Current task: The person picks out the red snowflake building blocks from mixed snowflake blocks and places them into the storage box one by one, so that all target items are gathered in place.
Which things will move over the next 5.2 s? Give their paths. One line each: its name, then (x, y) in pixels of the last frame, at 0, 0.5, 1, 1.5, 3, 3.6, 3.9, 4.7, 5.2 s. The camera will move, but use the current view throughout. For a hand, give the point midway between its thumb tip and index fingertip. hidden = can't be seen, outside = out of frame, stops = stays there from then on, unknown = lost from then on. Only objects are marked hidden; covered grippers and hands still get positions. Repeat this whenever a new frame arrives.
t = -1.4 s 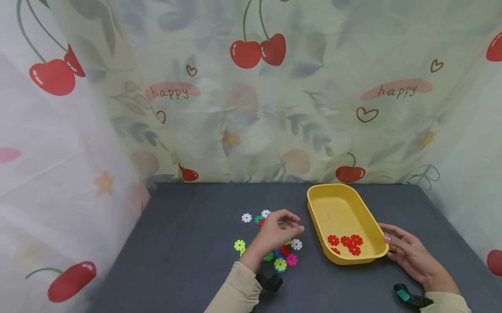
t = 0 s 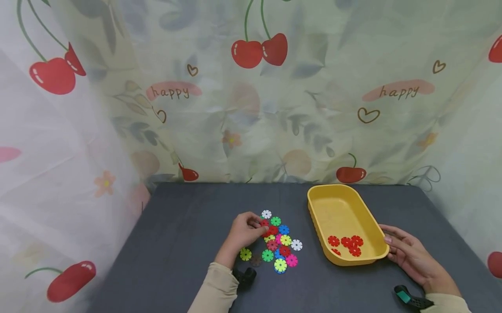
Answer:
red snowflake block: (265, 233) (265, 230) (264, 231) (263, 231) (314, 223) (330, 231) (333, 233) (335, 247) (335, 247)
left hand: (265, 223) (267, 227) (267, 229) (266, 230) (316, 223) (331, 230) (335, 232) (327, 229) (297, 220)

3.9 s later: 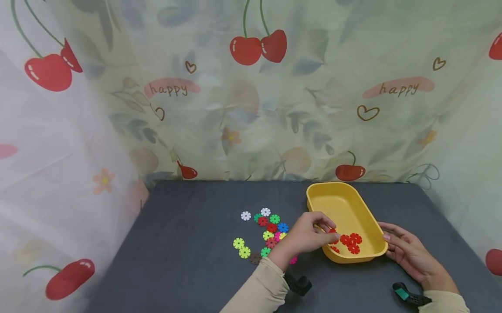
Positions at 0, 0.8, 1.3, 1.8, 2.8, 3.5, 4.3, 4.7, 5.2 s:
red snowflake block: (332, 231) (333, 245) stops
left hand: (334, 230) (326, 227) (296, 218) (275, 211) (262, 212) (262, 215) stops

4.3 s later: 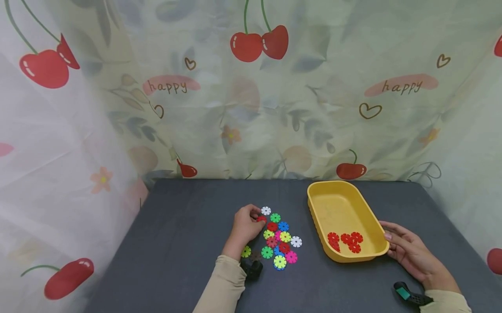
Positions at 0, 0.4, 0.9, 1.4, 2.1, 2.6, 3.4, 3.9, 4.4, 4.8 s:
red snowflake block: (261, 219) (260, 218) (260, 218) (262, 216) (283, 219) (302, 226) (326, 225) (340, 248) stops
left hand: (263, 215) (263, 216) (263, 215) (265, 215) (284, 215) (302, 221) (326, 222) (317, 220) (290, 211) (277, 209)

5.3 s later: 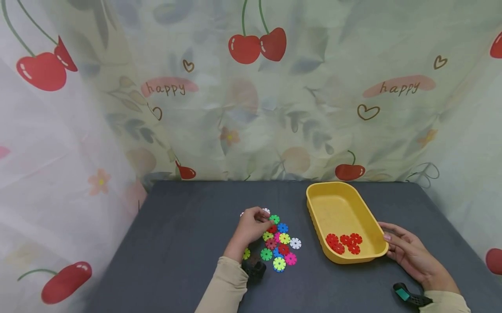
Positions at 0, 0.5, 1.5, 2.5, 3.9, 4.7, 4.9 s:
red snowflake block: (272, 230) (272, 227) (268, 218) (295, 222) (330, 236) (345, 252) (345, 252)
left hand: (271, 218) (273, 223) (269, 217) (295, 219) (328, 227) (289, 214) (280, 215)

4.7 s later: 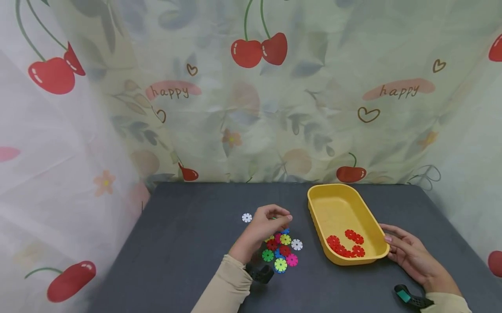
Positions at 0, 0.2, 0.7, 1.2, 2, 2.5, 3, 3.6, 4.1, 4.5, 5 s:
red snowflake block: (272, 244) (272, 244) (272, 244) (272, 244) (272, 243) (269, 237) (269, 237) (271, 233) (282, 228) (300, 227) (322, 232)
left hand: (290, 215) (281, 216) (271, 221) (269, 224) (271, 232) (271, 232) (270, 230) (272, 227) (284, 223) (300, 223) (320, 226)

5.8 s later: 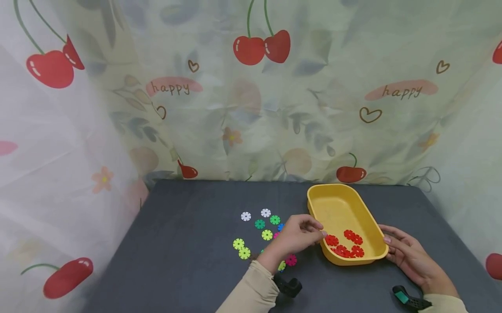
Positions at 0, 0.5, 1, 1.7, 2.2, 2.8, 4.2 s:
red snowflake block: (284, 250) (284, 250) (284, 250) (284, 250) (286, 250) (284, 247) (280, 212)
left hand: (322, 229) (298, 221) (284, 228) (282, 239) (283, 242) (283, 243) (282, 211)

